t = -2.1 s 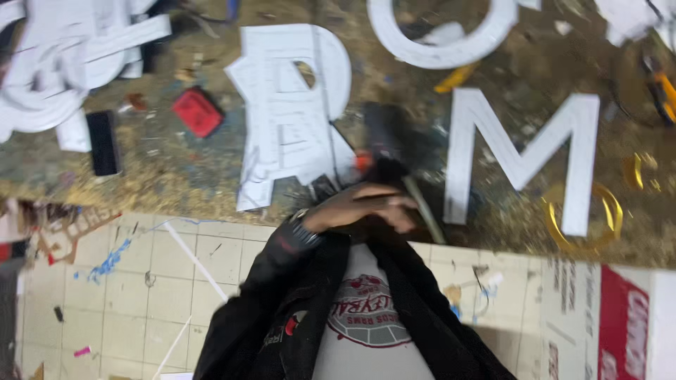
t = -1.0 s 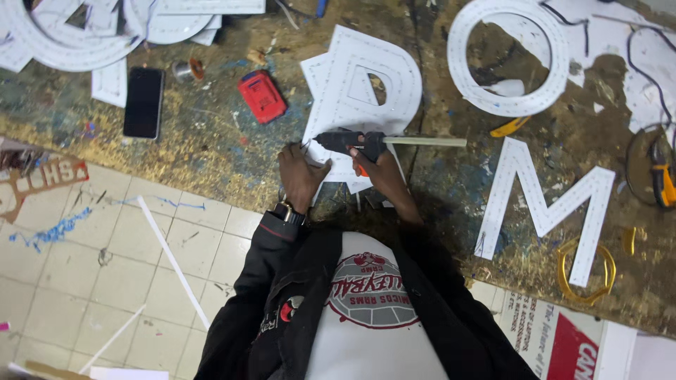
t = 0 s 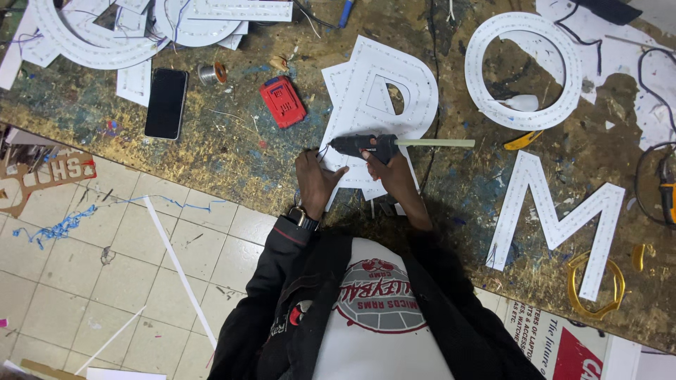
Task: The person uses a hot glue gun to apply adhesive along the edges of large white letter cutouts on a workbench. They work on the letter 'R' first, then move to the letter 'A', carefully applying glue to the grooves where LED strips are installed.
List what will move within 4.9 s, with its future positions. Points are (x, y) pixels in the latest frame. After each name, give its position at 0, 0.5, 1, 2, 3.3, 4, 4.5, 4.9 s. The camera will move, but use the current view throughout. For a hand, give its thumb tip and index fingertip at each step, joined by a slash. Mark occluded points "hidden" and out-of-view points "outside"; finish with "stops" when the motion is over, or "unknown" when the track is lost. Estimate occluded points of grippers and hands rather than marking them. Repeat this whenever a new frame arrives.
black hot glue gun: (370, 146) (369, 147) (391, 147) (577, 169) (395, 165) (411, 161) (417, 164) (399, 175)
white letter R cutout: (379, 120) (379, 120) (379, 120) (403, 117) (375, 96) (378, 102) (370, 97) (349, 91)
left hand: (348, 168)/(319, 154) (349, 168)/(319, 154) (350, 174)/(317, 150) (360, 115)/(394, 140) (334, 143)/(344, 126) (329, 149)/(357, 134) (313, 135)/(336, 123) (310, 140)/(335, 118)
right hand: (367, 152)/(365, 155) (367, 153)/(367, 167) (387, 155)/(395, 151) (576, 183)/(571, 165) (399, 178)/(386, 180) (413, 177)/(405, 174) (416, 174)/(405, 181) (399, 186)/(393, 193)

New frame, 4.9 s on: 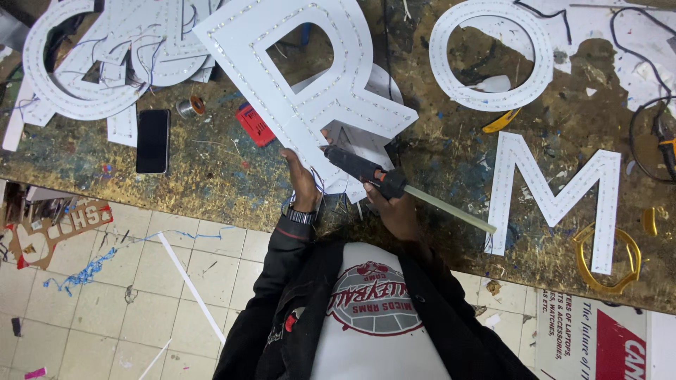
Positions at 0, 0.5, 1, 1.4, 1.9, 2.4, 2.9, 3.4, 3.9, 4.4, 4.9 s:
black hot glue gun: (367, 171) (367, 170) (368, 158) (373, 153) (383, 142) (392, 143) (403, 151) (397, 150) (403, 149) (403, 158) (403, 156)
white letter R cutout: (319, 100) (319, 105) (331, 104) (333, 104) (338, 104) (333, 106) (320, 105) (326, 107) (325, 107) (305, 104) (303, 105)
left hand: (282, 152)/(305, 127) (285, 148)/(292, 134) (293, 138)/(301, 129) (292, 140)/(302, 132) (295, 145)/(304, 137) (297, 155)/(315, 136) (293, 152)/(313, 135) (290, 151)/(312, 137) (286, 148)/(304, 133) (278, 148)/(291, 130) (273, 157)/(285, 133)
right hand: (368, 182)/(365, 189) (369, 185)/(377, 176) (369, 170)/(373, 169) (375, 166)/(377, 164) (382, 156)/(379, 157) (389, 154)/(386, 167) (404, 161)/(394, 171) (398, 164)/(390, 175) (404, 164)/(399, 166) (407, 174)/(396, 174) (405, 175)/(402, 169)

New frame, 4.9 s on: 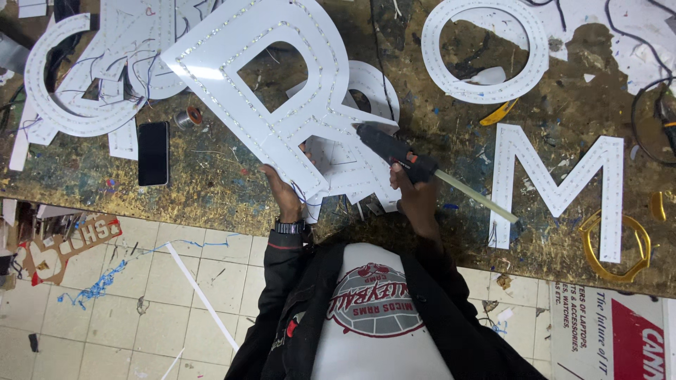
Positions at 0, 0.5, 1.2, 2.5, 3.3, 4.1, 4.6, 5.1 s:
black hot glue gun: (398, 154) (397, 155) (390, 159) (422, 150) (396, 112) (413, 109) (393, 99) (388, 98)
white letter R cutout: (294, 110) (286, 112) (272, 115) (281, 117) (316, 127) (326, 130) stops
left hand: (266, 163)/(279, 138) (257, 168)/(277, 144) (241, 170)/(274, 145) (244, 172)/(267, 147) (268, 174)/(282, 153) (275, 175)/(299, 155) (280, 170)/(288, 167) (279, 171)/(297, 156)
right hand: (401, 173)/(398, 167) (399, 166)/(392, 171) (393, 171)/(388, 182) (412, 153)/(408, 152) (400, 124)/(391, 123) (414, 121)/(405, 130) (394, 115)/(385, 121) (395, 114)/(387, 114)

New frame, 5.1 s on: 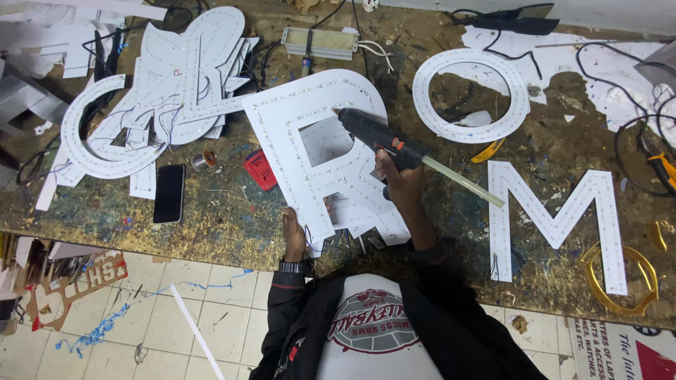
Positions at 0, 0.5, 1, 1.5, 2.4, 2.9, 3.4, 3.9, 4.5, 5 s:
black hot glue gun: (383, 139) (388, 123) (377, 136) (378, 129) (354, 148) (359, 145) (356, 181) (351, 165) (357, 163) (365, 156)
white letter R cutout: (334, 171) (339, 180) (337, 179) (347, 180) (349, 177) (350, 177) (340, 155) (340, 153) (343, 154) (349, 163)
left hand: (287, 206)/(303, 193) (287, 211)/(306, 202) (293, 207)/(306, 201) (299, 203)/(314, 198) (299, 201)/(308, 208) (304, 202)/(314, 207) (292, 192)/(312, 201) (297, 186)/(307, 193) (306, 183)/(320, 191) (300, 195)/(316, 205)
right hand: (390, 153)/(383, 154) (394, 139)/(387, 144) (383, 150)/(379, 161) (382, 143)/(378, 149) (353, 157)/(355, 170) (360, 158)/(362, 164) (353, 194)/(351, 196) (352, 174)/(346, 184) (357, 171)/(355, 176) (366, 167)/(357, 178)

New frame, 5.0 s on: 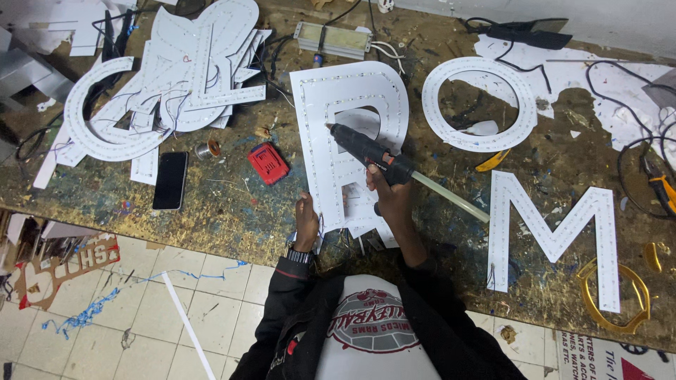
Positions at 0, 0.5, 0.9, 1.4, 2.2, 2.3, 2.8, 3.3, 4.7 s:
black hot glue gun: (374, 154) (373, 199) (347, 189) (346, 192) (361, 205) (362, 205) (360, 218) (360, 220) (357, 169)
white letter R cutout: (355, 160) (308, 136) (314, 132) (316, 134) (291, 138) (291, 139) (290, 138) (289, 141) (328, 153)
left hand: (304, 189)/(318, 200) (265, 170)/(281, 154) (283, 182)/(299, 168) (289, 186)/(304, 175) (270, 181)/(283, 163) (269, 182)/(283, 164) (266, 183)/(280, 164) (265, 186)/(281, 169) (289, 196)/(304, 186)
right hand: (373, 165)/(364, 175) (373, 208)/(376, 218) (349, 198)/(342, 203) (350, 198)/(343, 208) (364, 213)/(362, 224) (363, 212)/(366, 217) (361, 226)/(373, 218) (361, 228)/(371, 233) (362, 178)/(363, 180)

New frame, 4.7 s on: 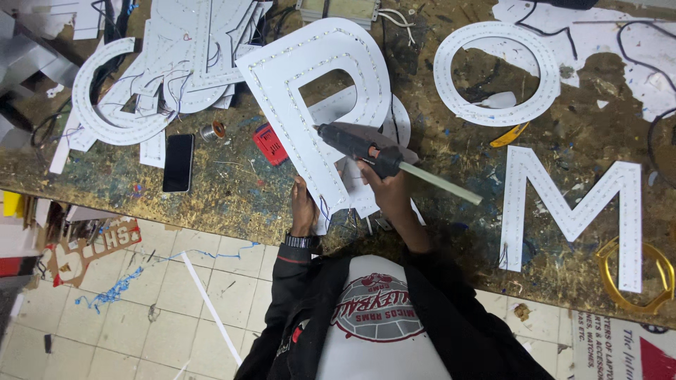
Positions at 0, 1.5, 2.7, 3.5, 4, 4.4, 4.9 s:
black hot glue gun: (362, 149) hidden (467, 162) (436, 189) (368, 198) stops
white letter R cutout: (334, 132) (598, 117) (573, 130) stops
white letter A cutout: (361, 185) (361, 185) (357, 177) (306, 119) (315, 116) stops
left hand: (295, 178)/(311, 167) (568, 133)/(567, 125) (333, 179)/(327, 187) (267, 140)/(296, 123) (273, 151)/(299, 128) (276, 153)/(298, 132) (281, 152)/(300, 132)
right hand: (367, 158)/(368, 160) (476, 157)/(469, 157) (462, 167)/(475, 167) (432, 200)/(428, 201) (374, 208)/(364, 203) (375, 210)/(367, 205) (374, 210)/(367, 213)

